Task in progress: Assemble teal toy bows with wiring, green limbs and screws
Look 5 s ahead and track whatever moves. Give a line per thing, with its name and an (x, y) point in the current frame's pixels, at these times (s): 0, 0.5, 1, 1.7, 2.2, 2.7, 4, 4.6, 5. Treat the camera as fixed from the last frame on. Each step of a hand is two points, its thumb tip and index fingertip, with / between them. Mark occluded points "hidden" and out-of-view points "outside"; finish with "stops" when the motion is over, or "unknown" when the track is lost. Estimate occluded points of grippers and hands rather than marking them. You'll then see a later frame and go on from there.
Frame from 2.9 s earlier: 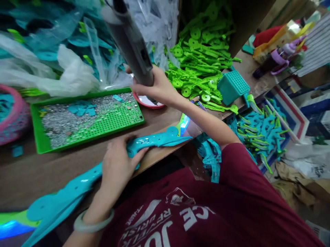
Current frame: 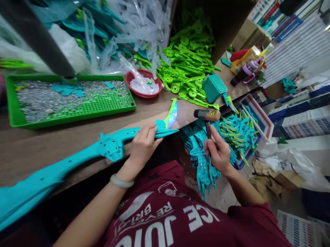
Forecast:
teal toy bow with green limbs: (111, 147) (109, 145) (96, 150) (102, 153) (88, 151) (87, 153) (106, 145) (106, 145) (80, 162)
small hammer with black handle: (209, 132) (120, 135) outside outside outside stops
left hand: (163, 134)/(161, 128) (115, 165)/(111, 152) (120, 156)/(117, 146) (111, 162)/(108, 149) (128, 143)/(118, 133) (128, 132)/(119, 131) (76, 107)/(75, 97) (37, 150)/(41, 132) outside
right hand: (206, 142)/(206, 126) (138, 142)/(119, 132) (3, 188)/outside outside (147, 78)/(149, 82) (150, 90)/(147, 86) (147, 76)/(147, 77) (170, 69)/(173, 71) (10, 182)/(18, 183)

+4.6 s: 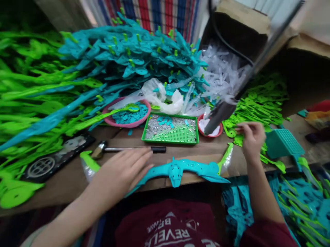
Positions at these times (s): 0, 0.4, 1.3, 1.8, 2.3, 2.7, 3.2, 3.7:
teal toy bow with green limbs: (175, 172) (158, 176) (175, 170) (175, 170) (175, 170) (170, 173) (177, 171) (178, 164)
small white plastic piece: hidden hidden (139, 215) (161, 191) (170, 182) hidden hidden hidden
left hand: (152, 164)/(157, 153) (99, 212)/(80, 214) (153, 129)/(158, 127) (162, 133)/(163, 124) (158, 137)/(162, 127) (106, 194)/(93, 185) (157, 197)/(161, 187) (176, 185)/(184, 172)
right hand: (243, 127)/(244, 127) (138, 180)/(139, 182) (140, 225)/(145, 224) (163, 198)/(163, 199) (175, 187)/(173, 188) (148, 174)/(149, 176) (174, 162)/(176, 165) (200, 165)/(198, 167)

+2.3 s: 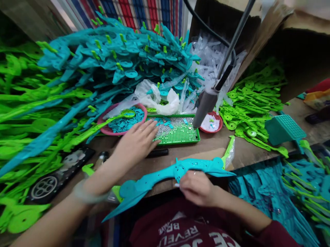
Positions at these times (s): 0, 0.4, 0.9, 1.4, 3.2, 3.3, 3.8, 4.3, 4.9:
teal toy bow with green limbs: (179, 169) (176, 175) (182, 172) (183, 164) outside outside hidden outside (141, 229)
small hammer with black handle: (150, 154) (150, 154) (150, 154) (150, 154) (150, 154) (150, 154) (150, 154) (150, 154) (137, 147)
left hand: (158, 142)/(159, 131) (115, 209)/(100, 201) (167, 202)/(169, 191) (183, 186)/(190, 172) unknown
right hand: (183, 189)/(181, 191) (154, 181)/(154, 183) (178, 165)/(180, 167) (204, 163)/(202, 165) (240, 210)/(212, 201) (214, 226)/(192, 216) outside (175, 241)/(178, 233) (158, 172)/(160, 167)

